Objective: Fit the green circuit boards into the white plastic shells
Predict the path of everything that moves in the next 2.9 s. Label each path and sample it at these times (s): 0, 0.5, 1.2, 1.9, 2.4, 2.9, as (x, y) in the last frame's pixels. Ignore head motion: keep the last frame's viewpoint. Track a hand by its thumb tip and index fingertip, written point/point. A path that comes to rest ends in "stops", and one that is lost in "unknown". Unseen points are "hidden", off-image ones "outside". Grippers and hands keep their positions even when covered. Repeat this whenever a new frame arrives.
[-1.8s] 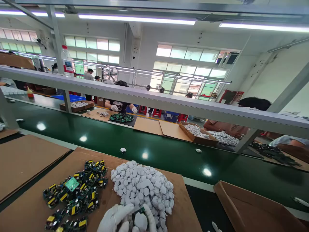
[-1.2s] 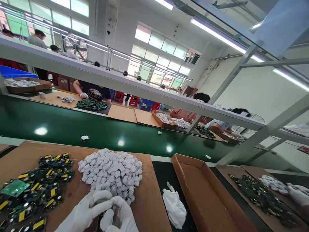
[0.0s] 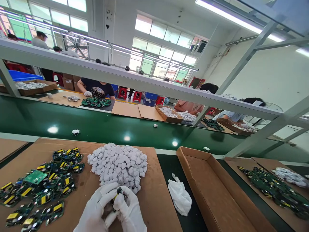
green circuit board: (117, 195) (119, 194) (118, 204) (117, 205) (112, 204) (118, 205)
white plastic shell: (118, 202) (116, 201) (114, 208) (112, 212) (114, 204) (119, 199)
left hand: (116, 203)/(118, 191) (111, 206)/(115, 196) (111, 209)/(115, 194) (110, 211)/(115, 200) (110, 210)/(115, 192) (112, 207)/(118, 191)
right hand: (120, 192)/(116, 190) (120, 193)/(112, 195) (108, 217)/(113, 208) (115, 202)/(111, 206) unknown

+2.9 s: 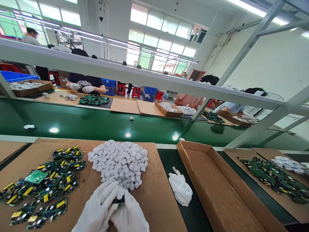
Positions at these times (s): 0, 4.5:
green circuit board: (119, 200) (11, 132)
white plastic shell: (120, 194) (12, 130)
left hand: (114, 202)/(119, 187) (86, 151)/(84, 148)

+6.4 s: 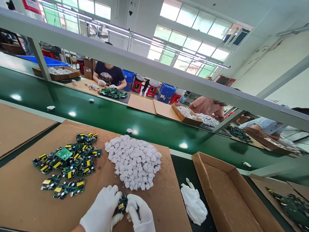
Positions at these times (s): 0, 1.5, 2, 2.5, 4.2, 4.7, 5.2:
green circuit board: (122, 204) hidden hidden (129, 209) (134, 214) (134, 218) (133, 213)

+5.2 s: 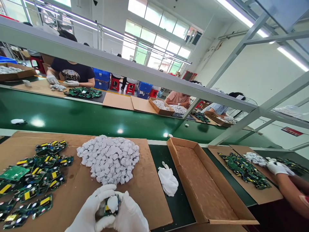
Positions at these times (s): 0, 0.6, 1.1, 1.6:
green circuit board: (109, 207) (113, 203) (111, 202) (111, 194)
white plastic shell: (113, 204) (114, 197) (113, 195) (111, 200)
left hand: (106, 207)/(113, 190) (109, 202)/(115, 189) (108, 201)/(116, 184) (108, 196)/(114, 183)
right hand: (122, 194)/(111, 200) (120, 195)/(113, 192) (120, 192)/(111, 186) (115, 194)/(108, 188)

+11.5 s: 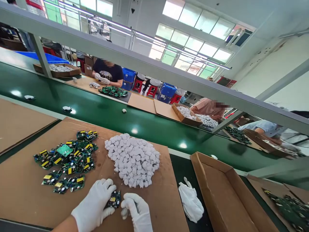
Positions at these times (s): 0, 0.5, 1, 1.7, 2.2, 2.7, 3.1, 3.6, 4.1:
green circuit board: (114, 199) (114, 200) (113, 201) (112, 200) (122, 206) (128, 204) (120, 205) (124, 206) (128, 203)
white plastic shell: (125, 211) (120, 199) (119, 199) (121, 204) (123, 208) (123, 207) (123, 206) (127, 198) (129, 196)
left hand: (107, 205)/(115, 192) (110, 202)/(115, 194) (108, 202)/(114, 194) (109, 203)/(115, 195) (113, 208)/(125, 200) (118, 202)/(129, 193) (123, 205)/(129, 190) (124, 210)/(129, 194) (123, 203)/(129, 192)
right hand: (128, 197)/(124, 194) (123, 201)/(118, 190) (120, 198)/(116, 195) (120, 198)/(116, 195) (120, 199)/(116, 199) (119, 196)/(121, 203) (123, 199)/(120, 199) (132, 192)/(126, 187) unknown

